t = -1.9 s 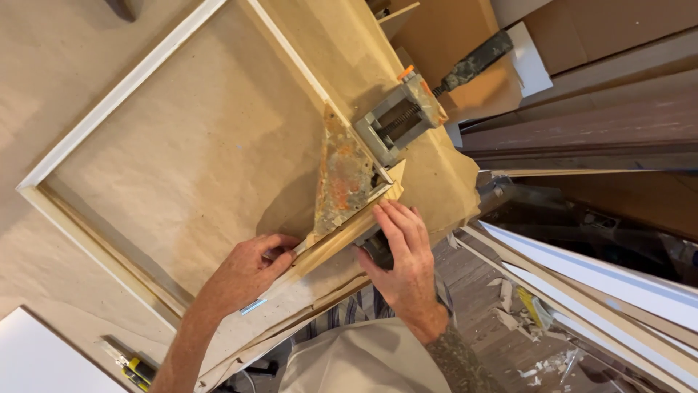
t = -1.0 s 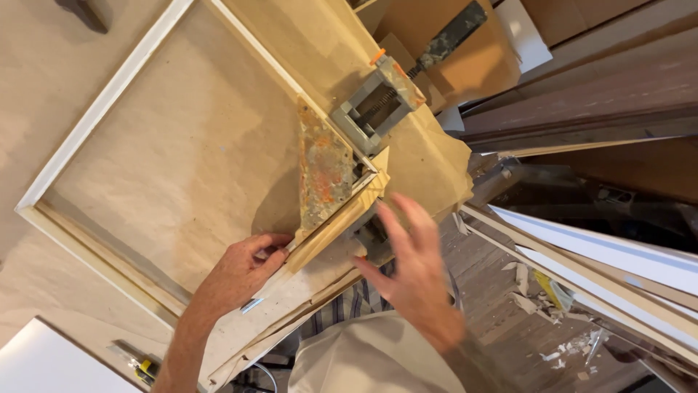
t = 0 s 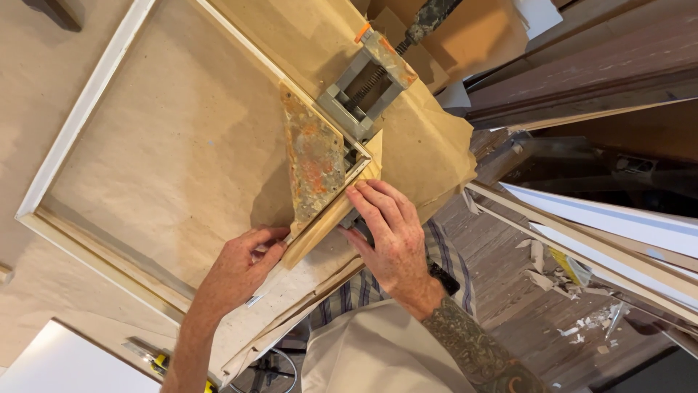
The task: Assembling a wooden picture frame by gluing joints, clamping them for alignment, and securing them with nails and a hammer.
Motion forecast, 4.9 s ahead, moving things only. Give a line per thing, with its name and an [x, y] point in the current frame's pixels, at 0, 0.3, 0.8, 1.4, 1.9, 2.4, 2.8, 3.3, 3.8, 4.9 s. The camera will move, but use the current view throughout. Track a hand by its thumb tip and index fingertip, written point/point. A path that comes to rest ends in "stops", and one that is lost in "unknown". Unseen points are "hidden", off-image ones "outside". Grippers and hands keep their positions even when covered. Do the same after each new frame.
white wooden picture frame: [194, 162] [195, 163] [194, 163] [197, 162] [205, 160] [203, 157] [186, 172] [185, 154] [218, 138] [220, 139]
left hand: [286, 243]/[292, 232] [287, 241]/[293, 232] [284, 243]/[292, 233] [288, 241]/[296, 233] [287, 245]/[292, 239] [286, 245]/[293, 244] [290, 240]/[295, 231] [308, 200]/[318, 175] [339, 184]/[359, 152] [347, 190]/[361, 154]

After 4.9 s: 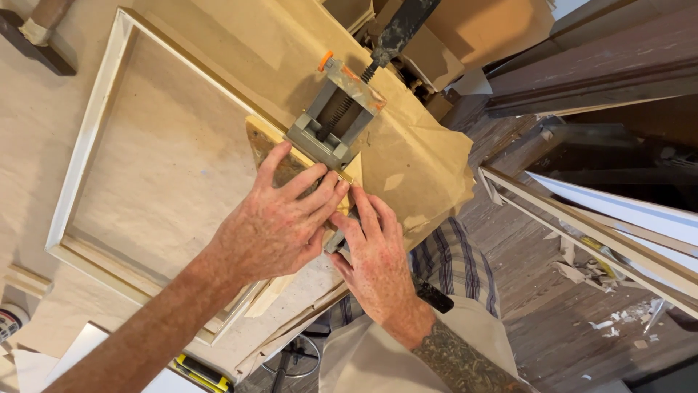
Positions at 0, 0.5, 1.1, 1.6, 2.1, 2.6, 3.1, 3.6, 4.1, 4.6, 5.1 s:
white wooden picture frame: [199, 181] [201, 182] [196, 185] [197, 180] [198, 179] [191, 183] [177, 186] [185, 190] [175, 193] [181, 192] [184, 191]
mitred pine wood strip: [310, 242] [323, 228] stops
grey screw clamp with black handle: [337, 242] [337, 242] [337, 242] [368, 249] [367, 250] [371, 248] [371, 248] [364, 249] stops
left hand: [329, 222]/[343, 185] [330, 225]/[344, 182] [324, 225]/[341, 184] [324, 225]/[339, 182] [325, 228]/[340, 184] [326, 232]/[340, 179] [328, 227]/[320, 195] [322, 228]/[320, 196] [334, 182]/[329, 168] stops
right hand: [335, 257]/[335, 216] [362, 229]/[364, 172] [447, 258]/[438, 263] [418, 302]/[425, 274] [430, 276]/[403, 300] [406, 290]/[407, 279] [392, 283]/[408, 273] [386, 282]/[406, 285] [384, 280]/[402, 274] [383, 279]/[401, 264] [382, 277]/[404, 281]

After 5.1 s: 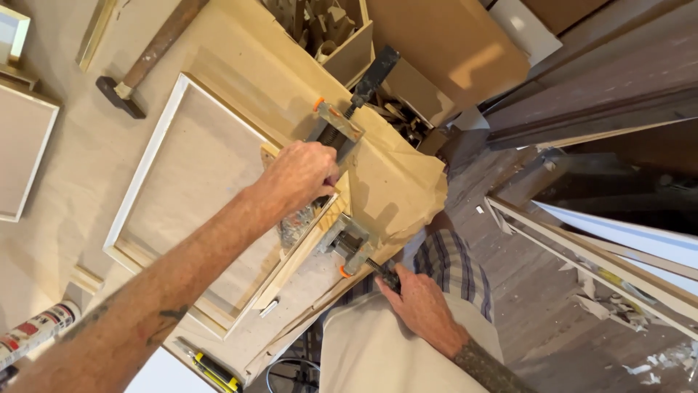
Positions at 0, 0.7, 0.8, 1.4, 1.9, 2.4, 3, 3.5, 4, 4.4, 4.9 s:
grey screw clamp with black handle: [360, 254] [368, 255] [371, 252] [376, 254] [364, 253] stops
strip of metal V-nails: [268, 309] [268, 309] [268, 309] [268, 309] [268, 309] [268, 309] [268, 309] [268, 309] [268, 309] [270, 297] [280, 382]
left hand: [337, 197]/[331, 182] [335, 232]/[323, 189] [334, 229]/[323, 186] [339, 228]/[327, 181] [335, 228]/[324, 185] [334, 223]/[321, 182] [325, 185]/[310, 156] outside outside [279, 300]/[271, 296] [289, 383]/[289, 360]
right hand: [376, 281]/[397, 286] [387, 284]/[408, 291] [389, 285]/[409, 291] [392, 290]/[408, 293] [349, 228]/[355, 172] [388, 232]/[393, 173] [460, 271]/[420, 219] outside outside [347, 368]/[331, 355] outside

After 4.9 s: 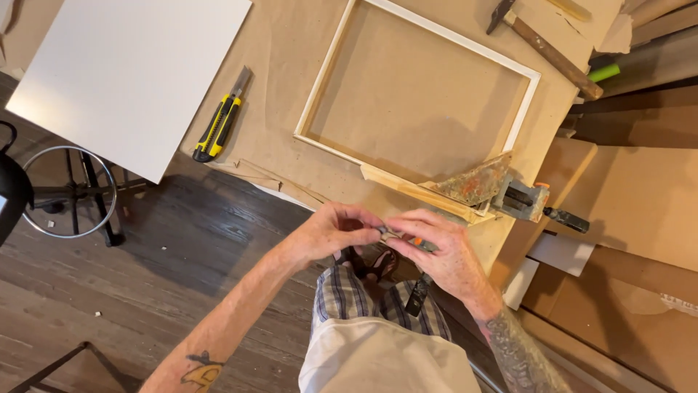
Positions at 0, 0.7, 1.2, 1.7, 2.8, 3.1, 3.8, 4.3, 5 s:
strip of metal V-nails: [386, 233] [394, 255] [352, 189] stops
small metal V-nail: hidden [399, 256] [433, 240] [432, 250] [500, 213] [492, 204] stops
left hand: [381, 240]/[382, 228] [395, 260]/[399, 252] [358, 196]/[365, 187] [419, 255]/[423, 251] [471, 232]/[471, 229] [489, 205]/[489, 207] [483, 204]/[485, 210] [482, 205]/[486, 209] [476, 205]/[485, 210]
right hand: [389, 243]/[383, 222] [395, 261]/[401, 252] [439, 240]/[435, 241] [435, 249]/[446, 265] [507, 221]/[506, 215] [497, 208]/[494, 202] stops

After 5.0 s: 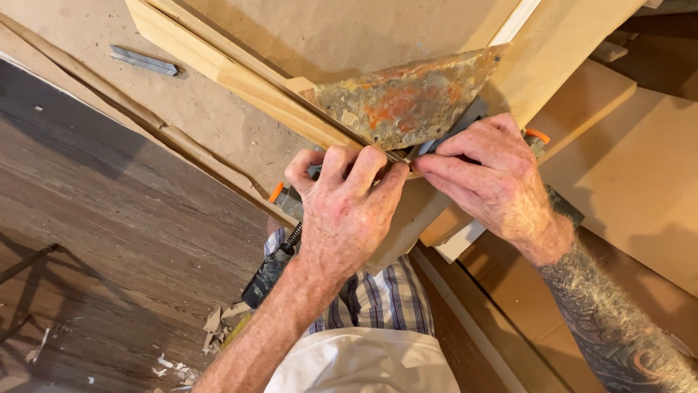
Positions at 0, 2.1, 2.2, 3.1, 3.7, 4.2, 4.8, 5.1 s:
wooden-handled hammer: hidden hidden hidden [454, 246] [452, 242] [498, 275] [480, 329] [418, 300]
left hand: [382, 159]/[395, 175] [398, 175]/[390, 189] [399, 175]/[391, 189] [391, 173]/[382, 191] [382, 172]/[379, 197] [399, 197]/[401, 144] [375, 186]/[411, 101] [364, 170]/[407, 91]
right hand: [418, 167]/[420, 163] outside outside [446, 338]/[463, 294] [448, 333]/[461, 292] [486, 384]/[502, 339] outside outside/[398, 374]

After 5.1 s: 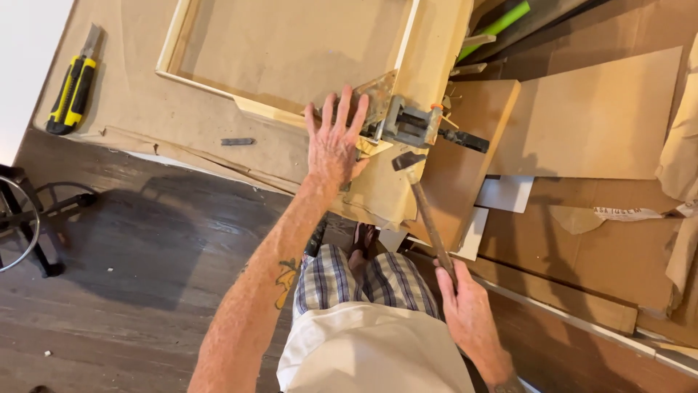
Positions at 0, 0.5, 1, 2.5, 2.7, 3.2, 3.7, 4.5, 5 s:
grey screw clamp with black handle: [325, 218] [325, 218] [325, 218] [325, 218] [325, 218] [325, 218] [332, 198] [331, 194] [330, 190]
wooden-handled hammer: [429, 222] [420, 189] [446, 181] [426, 195] [447, 178] [474, 8] outside stops
left hand: [362, 156]/[362, 96] [366, 160]/[362, 95] [366, 161]/[361, 95] [364, 161]/[362, 95] [365, 159]/[361, 94] [378, 174]/[391, 142] [343, 225]/[328, 239] [334, 225]/[331, 239] [336, 223]/[318, 227]
right hand: [443, 272]/[435, 264] [431, 235]/[427, 234] [439, 233]/[433, 228] [430, 234]/[432, 239] [453, 232]/[443, 234] [494, 38]/[498, 36] [461, 147]/[459, 149] [451, 136]/[462, 139] [456, 140]/[460, 150]

